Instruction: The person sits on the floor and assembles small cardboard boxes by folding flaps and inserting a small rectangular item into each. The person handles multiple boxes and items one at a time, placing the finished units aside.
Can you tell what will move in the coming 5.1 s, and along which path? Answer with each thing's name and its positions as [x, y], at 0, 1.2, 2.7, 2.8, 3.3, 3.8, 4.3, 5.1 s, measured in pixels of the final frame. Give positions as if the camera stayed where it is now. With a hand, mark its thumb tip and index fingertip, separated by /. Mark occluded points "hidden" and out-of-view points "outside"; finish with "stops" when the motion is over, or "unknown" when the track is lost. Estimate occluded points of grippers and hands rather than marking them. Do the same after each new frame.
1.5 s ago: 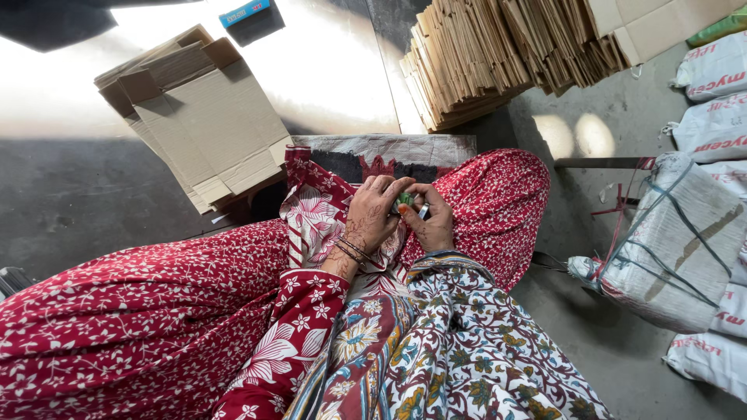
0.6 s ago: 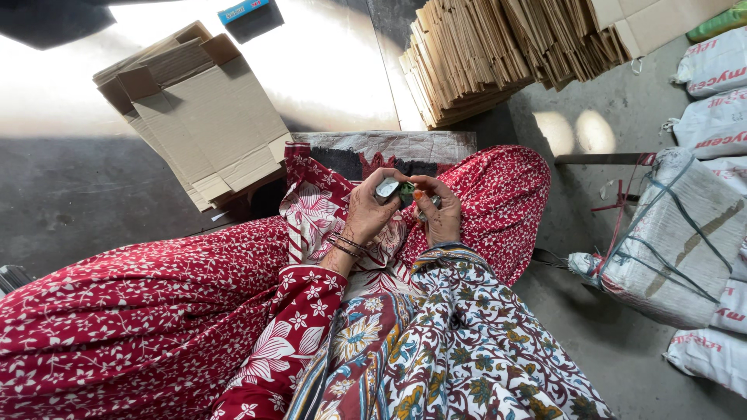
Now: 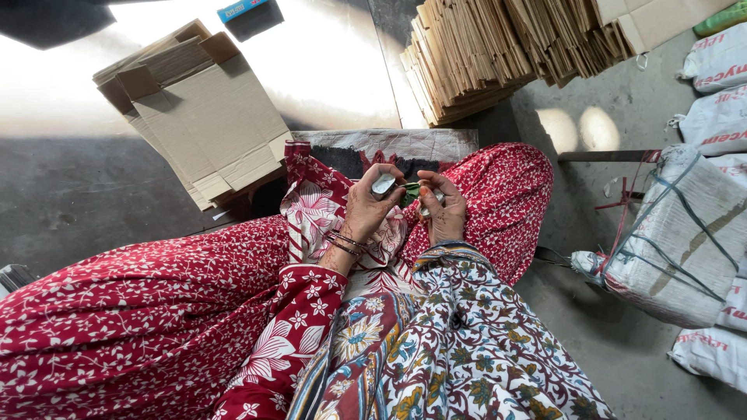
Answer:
small oval metal tin of white paste: [383, 183] [381, 185] [383, 189] [381, 189] [380, 184] [386, 173] [395, 175] [400, 182]
small oval metal lid: [434, 201] hidden [419, 213] [419, 204] [418, 197] [439, 171] hidden hidden
green leaf: [410, 192] [401, 202] hidden hidden [407, 186] [413, 180] [421, 176] [417, 187]
left hand: [404, 191]/[398, 175] [403, 184]/[401, 181] [407, 188]/[402, 181] [406, 190]/[401, 181] [406, 185]/[408, 175] [414, 172]/[416, 159] [424, 175]/[431, 151] [412, 187]/[424, 163]
right hand: [419, 183]/[421, 165] [399, 196]/[404, 191] [404, 201]/[405, 179] [399, 198]/[400, 179] [402, 186]/[402, 171] [442, 155]/[440, 142] [425, 157]/[423, 144] [420, 169]/[413, 150]

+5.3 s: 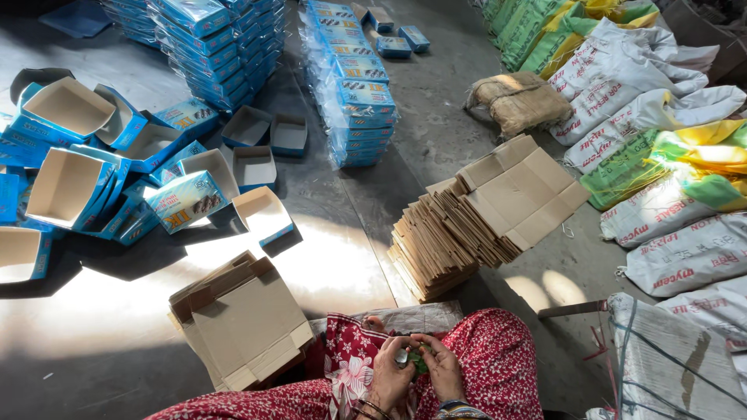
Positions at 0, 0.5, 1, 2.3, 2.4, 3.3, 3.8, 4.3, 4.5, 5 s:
small oval metal lid: hidden [425, 351] [440, 349] [427, 366] [430, 365] [436, 358] hidden hidden hidden [443, 366]
left hand: [414, 359]/[416, 341] [415, 350]/[415, 338] [431, 349]/[436, 334] [442, 361]/[448, 331] [440, 359]/[448, 335] unknown
right hand: [415, 341]/[407, 327] [436, 332]/[427, 322] [450, 332]/[438, 349] [433, 374]/[433, 366] [436, 373]/[436, 365] [439, 367]/[437, 358] [401, 381]/[396, 364] [396, 379]/[387, 372] [398, 376]/[392, 361] [436, 370]/[434, 360]

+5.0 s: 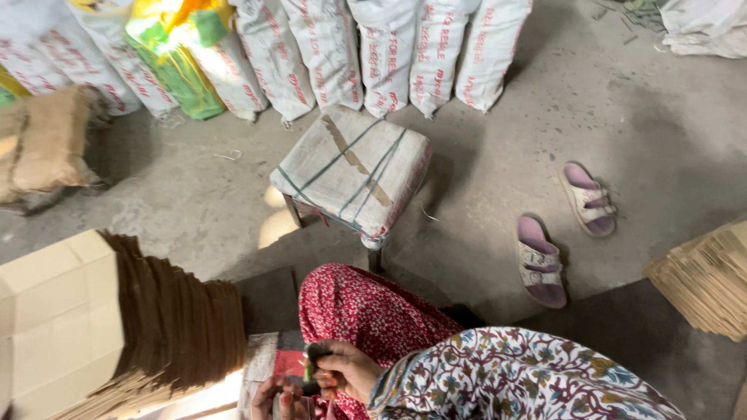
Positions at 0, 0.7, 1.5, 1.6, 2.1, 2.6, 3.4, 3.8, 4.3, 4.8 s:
small oval metal tin of white paste: hidden [293, 374] [312, 359] [312, 359] [308, 359] [335, 356] [353, 361] [359, 362] [366, 367] [369, 371]
small oval metal lid: [317, 351] [333, 357] [334, 352] [332, 353] [318, 359] [361, 330] [371, 342] [376, 345] [383, 356] [387, 360]
green leaf: [308, 373] [328, 376] hidden hidden hidden hidden hidden hidden hidden hidden
left hand: [284, 381]/[266, 367] [310, 366]/[281, 345] [298, 363]/[301, 337] [294, 365]/[300, 339] [304, 368]/[294, 344] [343, 367]/[328, 347] [347, 387]/[341, 347] [352, 389]/[350, 345] [364, 386]/[360, 348] [366, 391]/[363, 353]
right hand: [320, 361]/[310, 360] [323, 362]/[310, 364] [329, 379]/[314, 356] [330, 382]/[313, 358] [334, 392]/[307, 371] [370, 332]/[362, 325] [381, 335]/[366, 330] [391, 344]/[375, 337] [397, 354]/[385, 346] [401, 361]/[391, 354]

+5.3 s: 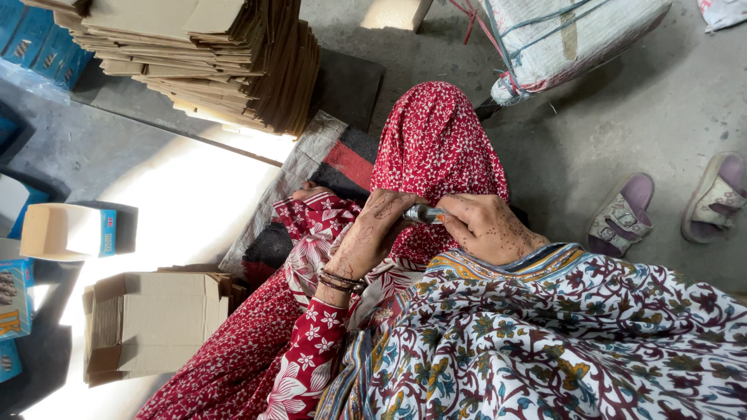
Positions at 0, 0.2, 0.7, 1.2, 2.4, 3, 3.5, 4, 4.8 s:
small oval metal tin of white paste: [414, 212] [411, 202] [415, 196] [418, 196] [430, 207] [431, 202] [431, 200] stops
small oval metal lid: [434, 213] [429, 207] [441, 199] [437, 199] [455, 205] stops
left hand: [408, 224]/[419, 195] [407, 215]/[411, 185] [413, 207]/[414, 180] [418, 210]/[416, 182] [425, 220]/[429, 190] [423, 219]/[428, 186] stops
right hand: [443, 219]/[439, 211] [441, 214]/[435, 202] [448, 202]/[443, 187] [443, 206]/[440, 190] [462, 210]/[454, 197] stops

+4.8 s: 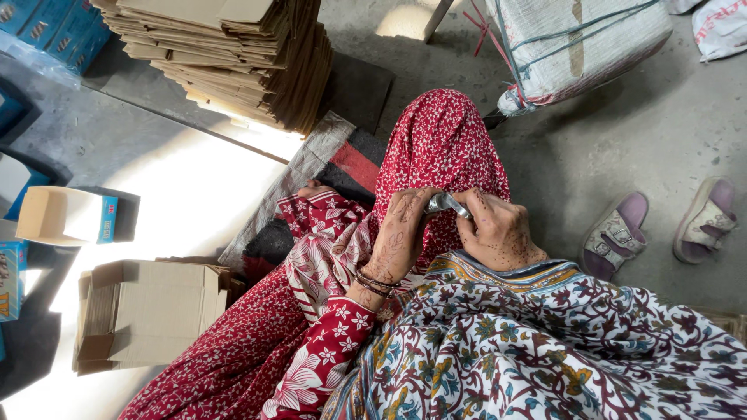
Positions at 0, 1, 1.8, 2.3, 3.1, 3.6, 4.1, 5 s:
small oval metal tin of white paste: [438, 203] [440, 209] [435, 209] [437, 215] [436, 219] [429, 215] [427, 211] [424, 207]
left hand: [424, 221]/[435, 187] [429, 223]/[440, 194] [427, 224]/[440, 193] [433, 228]/[443, 200] [432, 233]/[441, 204] [430, 230]/[436, 202] [429, 226]/[432, 196] [430, 221]/[427, 196]
right hand: [462, 213]/[458, 200] [463, 211]/[460, 203] [468, 219]/[459, 205] [462, 224]/[459, 213] [458, 225]/[458, 217] [448, 219]/[450, 212] [442, 212]/[444, 205] [439, 206]/[445, 200]

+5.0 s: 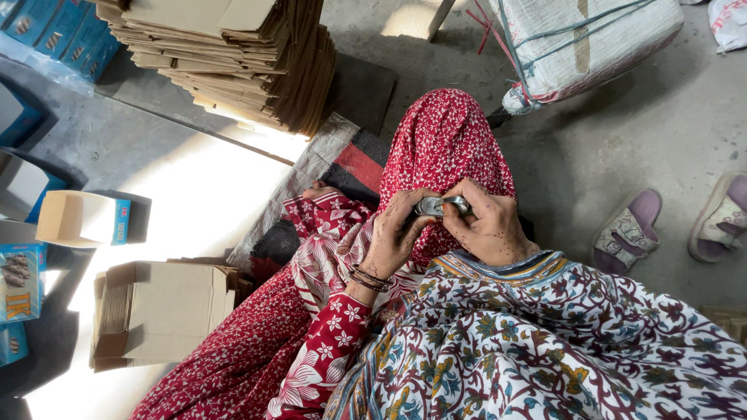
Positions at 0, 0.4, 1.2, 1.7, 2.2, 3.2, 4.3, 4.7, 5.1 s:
small oval metal tin of white paste: [428, 207] [430, 203] [432, 204] [430, 201] [431, 208] [436, 211] [412, 188] stops
small oval metal lid: [455, 203] [453, 202] [450, 209] [445, 197] [447, 201] [484, 183] [433, 199] hidden hidden
green leaf: hidden hidden hidden hidden hidden hidden [398, 208] [418, 206] [412, 209]
left hand: [434, 221]/[432, 195] [433, 216]/[429, 188] [430, 216]/[430, 186] [430, 213]/[430, 184] [431, 217]/[432, 187] [434, 220]/[437, 198] [415, 201]/[415, 172] stops
right hand: [444, 205]/[449, 200] [449, 204]/[450, 196] [449, 211]/[448, 199] [442, 199]/[445, 191] [441, 203]/[442, 197] [488, 187]/[478, 167] [445, 192]/[433, 180] [445, 188]/[428, 179] [440, 195]/[415, 177]

